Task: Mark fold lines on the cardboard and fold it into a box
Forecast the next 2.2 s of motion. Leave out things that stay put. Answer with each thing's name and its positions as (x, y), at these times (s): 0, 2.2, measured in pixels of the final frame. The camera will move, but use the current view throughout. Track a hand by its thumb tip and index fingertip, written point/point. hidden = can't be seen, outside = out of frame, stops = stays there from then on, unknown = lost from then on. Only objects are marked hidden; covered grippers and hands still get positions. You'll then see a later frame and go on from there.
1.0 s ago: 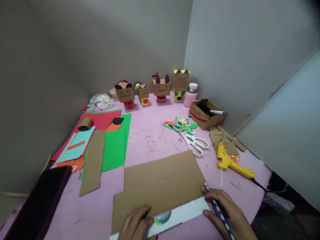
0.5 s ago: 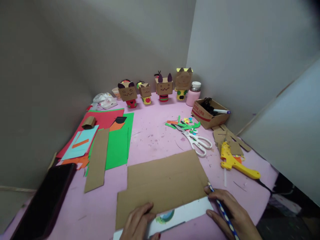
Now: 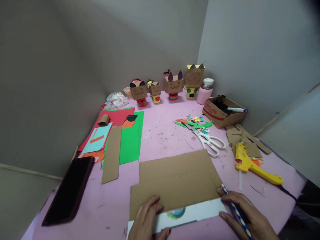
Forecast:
white card strip with green-blue print: (176, 217) (172, 199)
left hand: (162, 226)/(161, 209) (161, 209)/(159, 198)
right hand: (222, 212)/(222, 201) (226, 208)/(224, 195)

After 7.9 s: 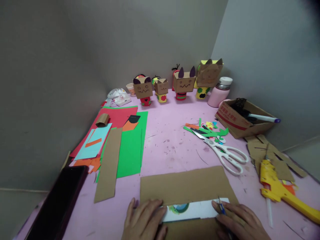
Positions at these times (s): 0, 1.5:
blue patterned pencil: (225, 217) (238, 217)
left hand: (160, 222)/(164, 210) (185, 212)/(187, 201)
right hand: (221, 226)/(216, 220) (231, 215)/(228, 204)

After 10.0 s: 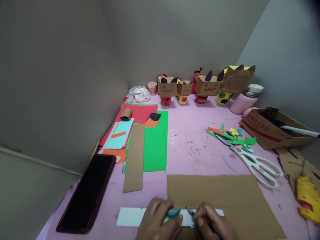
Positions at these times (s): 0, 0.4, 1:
blue patterned pencil: hidden (236, 196) (213, 191)

